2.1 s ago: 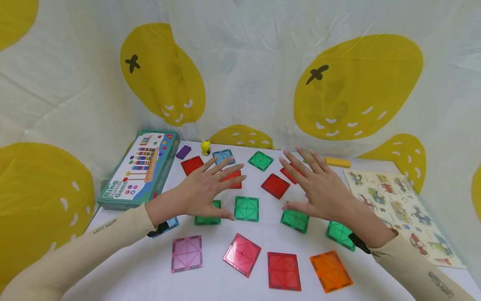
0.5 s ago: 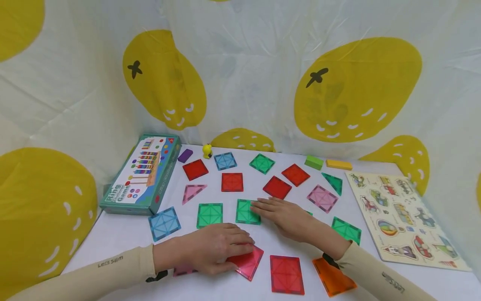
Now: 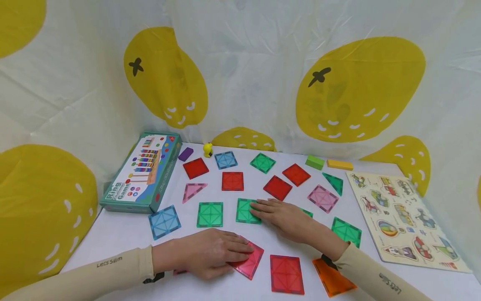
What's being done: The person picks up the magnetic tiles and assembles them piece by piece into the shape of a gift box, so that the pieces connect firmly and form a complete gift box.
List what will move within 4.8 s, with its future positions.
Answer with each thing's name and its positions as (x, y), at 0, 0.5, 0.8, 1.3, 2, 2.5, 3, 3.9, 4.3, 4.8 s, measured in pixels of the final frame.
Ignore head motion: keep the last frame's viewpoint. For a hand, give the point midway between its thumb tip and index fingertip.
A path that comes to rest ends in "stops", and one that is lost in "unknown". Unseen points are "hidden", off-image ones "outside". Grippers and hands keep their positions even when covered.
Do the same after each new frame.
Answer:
red square magnetic tile: (246, 257) (246, 248) (245, 241) (246, 236) stops
green square magnetic tile: (298, 220) (298, 220) (298, 220) (298, 220) (298, 220) (298, 220) (298, 219) (284, 217) (276, 215) (275, 215)
left hand: (247, 267) (247, 261) (247, 256) (250, 245) (255, 227) stops
right hand: (263, 221) (261, 221) (261, 221) (261, 221) (266, 220) (291, 212) (298, 223) (284, 223) (276, 222) (275, 222)

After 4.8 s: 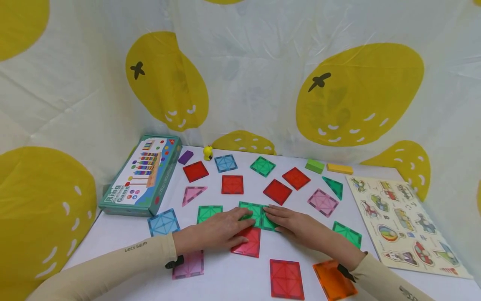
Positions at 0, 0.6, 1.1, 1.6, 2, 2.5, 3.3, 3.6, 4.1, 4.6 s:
red square magnetic tile: (286, 279) (286, 279) (286, 279) (286, 279) (283, 274) (278, 255) (275, 245) stops
right hand: (275, 225) (282, 228) (286, 263) (283, 285) (279, 283) (274, 263) (272, 252) (271, 252) (274, 241) (279, 195)

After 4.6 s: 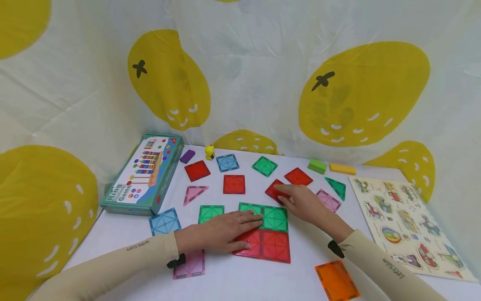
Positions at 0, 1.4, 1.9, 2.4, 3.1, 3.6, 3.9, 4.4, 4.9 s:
red square magnetic tile: (234, 184) (234, 184) (234, 184) (234, 184) (234, 184) (236, 184) (239, 184) (247, 187) (252, 191)
right hand: (281, 195) (274, 200) (272, 202) (270, 207) stops

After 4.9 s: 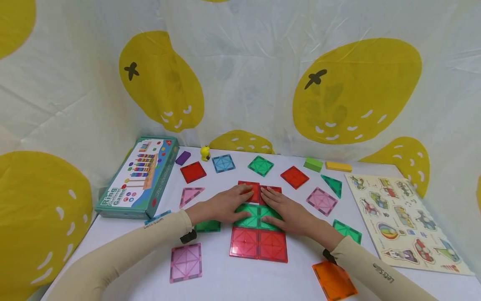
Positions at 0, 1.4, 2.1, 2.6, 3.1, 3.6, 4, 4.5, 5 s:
red square magnetic tile: (244, 242) (243, 251) (242, 258) stops
green square magnetic tile: (246, 216) (246, 222) (244, 228) stops
green square magnetic tile: (271, 218) (271, 225) (271, 230) stops
red square magnetic tile: (273, 246) (273, 254) (273, 261) stops
red square magnetic tile: (271, 196) (270, 201) (270, 206) stops
red square magnetic tile: (248, 191) (247, 200) (247, 203) stops
green square magnetic tile: (261, 166) (261, 166) (261, 166) (261, 166) (260, 166) (260, 167) (262, 174) (266, 182) (269, 186)
left hand: (256, 206) (255, 216) (256, 224) stops
right hand: (267, 209) (265, 216) (266, 220) (271, 176) (261, 167) (261, 167) (265, 176) (268, 186) (270, 190)

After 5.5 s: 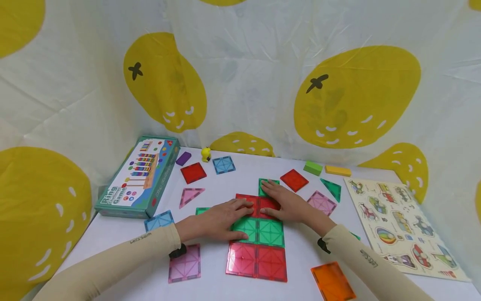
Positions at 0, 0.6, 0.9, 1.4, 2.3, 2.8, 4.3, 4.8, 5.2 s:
blue square magnetic tile: (224, 165) (224, 165) (224, 165) (224, 165) (237, 177) (243, 182) (247, 186) stops
left hand: (256, 226) (251, 203) (240, 178) (236, 179) (249, 193) (254, 198) (261, 210) stops

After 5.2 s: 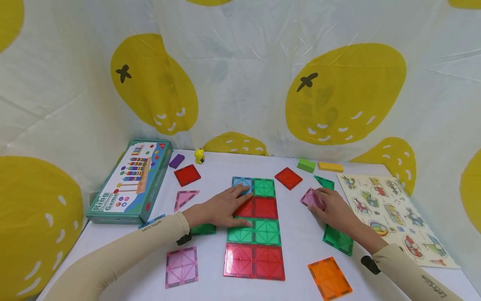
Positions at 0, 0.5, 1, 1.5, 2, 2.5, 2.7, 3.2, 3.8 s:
pink square magnetic tile: (314, 201) (308, 204) (298, 209) (290, 211) stops
right hand: (318, 201) (310, 203) (299, 211) (291, 213) (290, 213) (290, 213) (292, 214) (312, 244) (321, 278)

